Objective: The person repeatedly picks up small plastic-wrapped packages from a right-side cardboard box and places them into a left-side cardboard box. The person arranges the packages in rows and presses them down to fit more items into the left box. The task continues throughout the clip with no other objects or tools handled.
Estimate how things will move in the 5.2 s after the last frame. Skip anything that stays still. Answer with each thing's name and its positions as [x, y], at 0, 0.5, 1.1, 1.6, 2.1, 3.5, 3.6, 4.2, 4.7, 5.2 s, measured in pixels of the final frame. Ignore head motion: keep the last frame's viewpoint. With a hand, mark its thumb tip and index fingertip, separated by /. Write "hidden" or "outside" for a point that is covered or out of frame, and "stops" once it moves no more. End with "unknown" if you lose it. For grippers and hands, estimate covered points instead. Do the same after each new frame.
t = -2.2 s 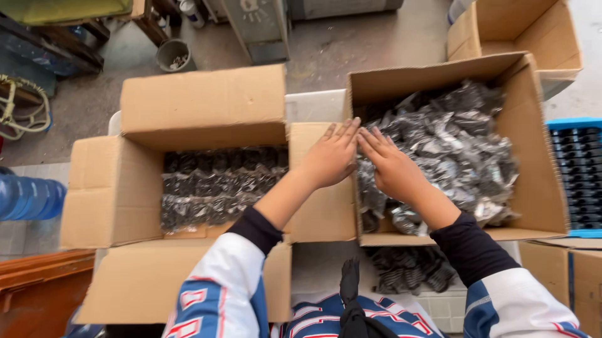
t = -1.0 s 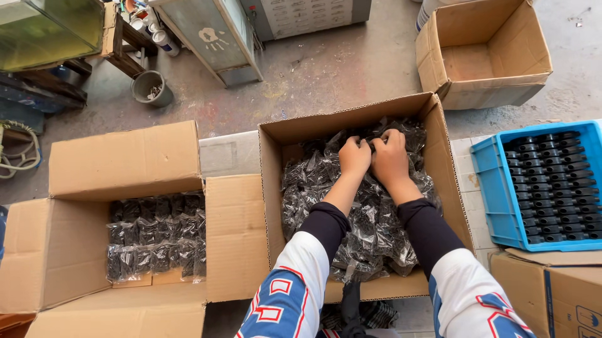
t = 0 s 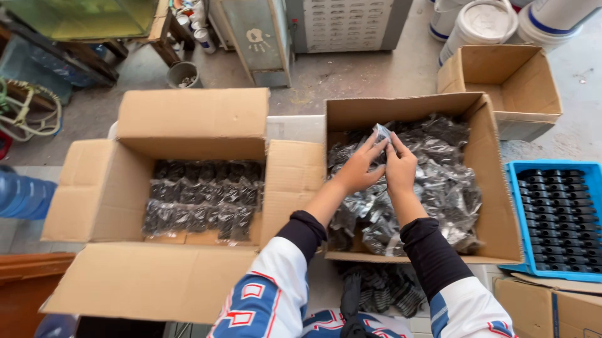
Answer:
small plastic-wrapped black package: [380, 146] [227, 172] [239, 218] [248, 216] [249, 212] [246, 217] [244, 221] [239, 219] [232, 218] [232, 218]
left hand: [386, 171]/[391, 142] [228, 198]/[219, 162] [232, 243]/[244, 212] [235, 228]/[241, 221] [240, 232]/[253, 223] [238, 234]/[251, 223] [238, 239]/[250, 213] [234, 236]/[243, 202] [232, 234]/[240, 195] [230, 231]/[238, 192]
right hand: [389, 148]/[393, 136] [231, 192]/[233, 160] [230, 198]/[243, 205] [247, 196]/[258, 208] [248, 192]/[260, 196] [242, 206]/[260, 189] [242, 203]/[260, 185] [237, 203]/[250, 189] [228, 212]/[248, 188] [233, 229]/[247, 195]

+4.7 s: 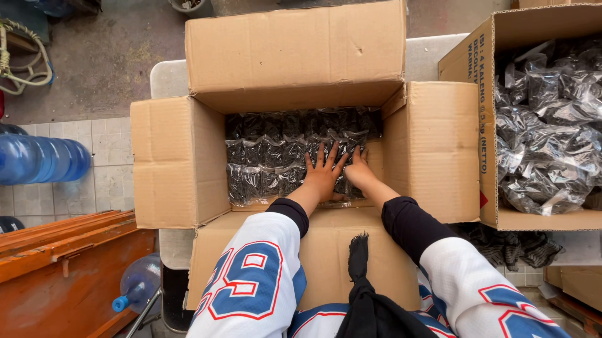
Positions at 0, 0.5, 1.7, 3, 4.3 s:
small plastic-wrapped black package: hidden hidden [562, 155] [483, 142] [362, 148]
left hand: [347, 204]/[349, 158] [348, 202]/[350, 155] [550, 186]/[574, 142] [476, 183]/[496, 137] [365, 177]/[374, 150]
right hand: [348, 182]/[358, 149] [350, 199]/[358, 157] [581, 164]/[560, 144] [484, 161]/[493, 119] [363, 149]/[376, 146]

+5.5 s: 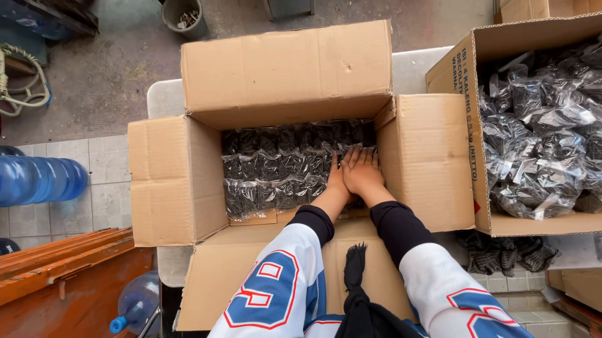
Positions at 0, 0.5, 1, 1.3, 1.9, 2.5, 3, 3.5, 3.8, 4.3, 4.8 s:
small plastic-wrapped black package: hidden hidden hidden hidden hidden [550, 141] [588, 125] [412, 174] [353, 198] [356, 189] [357, 193]
left hand: [327, 202]/[333, 169] [346, 181]/[353, 142] [461, 180]/[479, 130] [518, 191]/[564, 152] [476, 175]/[486, 153] [553, 179]/[549, 131] [551, 158]/[586, 110] [397, 205]/[414, 157] [346, 224]/[354, 187] [358, 220]/[363, 195] [340, 217]/[355, 194]
right hand: [340, 163]/[363, 153] [347, 161]/[368, 154] [475, 182]/[485, 132] [560, 199]/[553, 158] [493, 200]/[491, 200] [550, 142]/[565, 116] [580, 150]/outside [425, 205]/[419, 155] [357, 211]/[347, 176] [342, 201]/[351, 182] [360, 203]/[366, 187]

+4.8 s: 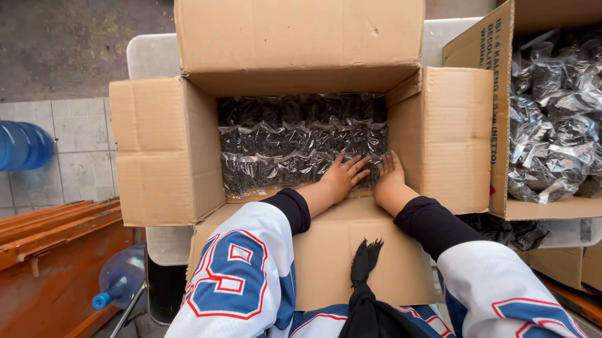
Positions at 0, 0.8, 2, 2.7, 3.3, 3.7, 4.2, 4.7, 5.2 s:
left hand: [356, 196]/[373, 172] [354, 202]/[362, 171] [323, 173]/[307, 126] [318, 173]/[299, 126] [322, 174]/[301, 126] [359, 176]/[355, 118] [531, 150]/[596, 86] outside outside
right hand: [376, 182]/[381, 165] [367, 170]/[367, 160] [328, 155]/[338, 125] [310, 153]/[303, 132] [311, 153]/[318, 128] [343, 136]/[367, 125] [559, 149]/[571, 107] outside outside

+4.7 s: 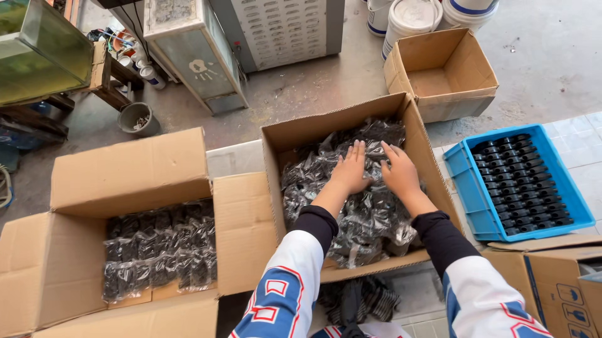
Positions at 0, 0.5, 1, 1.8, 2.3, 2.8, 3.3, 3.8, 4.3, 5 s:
small plastic-wrapped black package: [374, 152] [397, 129] [387, 135] [203, 173] [84, 279] [107, 301] [114, 304] [124, 302] [123, 303] [118, 304]
left hand: [376, 186]/[366, 144] [386, 135]/[398, 112] [373, 137]/[382, 125] [192, 177]/[159, 165] [82, 289]/[58, 269] [86, 313]/[91, 307] [90, 322]/[113, 319] [99, 321]/[124, 310] [103, 321]/[124, 310] [177, 262]/[185, 240]
right hand: [381, 165]/[379, 141] [384, 156]/[391, 133] [401, 134]/[411, 124] [216, 175]/[214, 153] [82, 285]/[72, 269] [89, 302]/[75, 296] [122, 301]/[99, 309] [135, 300]/[109, 308] [128, 302]/[101, 312] [210, 258]/[175, 246]

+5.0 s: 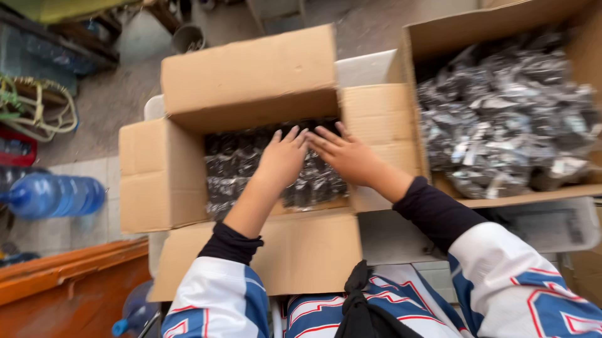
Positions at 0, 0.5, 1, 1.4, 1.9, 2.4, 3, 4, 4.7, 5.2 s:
small plastic-wrapped black package: hidden [493, 176] [496, 174] [508, 163] [509, 118] [478, 89] [260, 165] [240, 198] [245, 203] [247, 203]
left hand: [299, 168]/[307, 147] [474, 163]/[491, 144] [488, 183]/[485, 179] [502, 155]/[505, 144] [506, 141]/[502, 113] [472, 114]/[468, 79] [273, 183]/[255, 160] [228, 212]/[242, 206] [232, 216]/[250, 209] [231, 217]/[248, 207]
right hand: [339, 165]/[308, 148] [513, 166]/[495, 152] [496, 191]/[498, 177] [509, 154]/[515, 154] [500, 140]/[498, 111] [472, 98]/[489, 69] [264, 169]/[246, 148] [248, 201]/[240, 200] [262, 203]/[242, 204] [269, 204]/[250, 201]

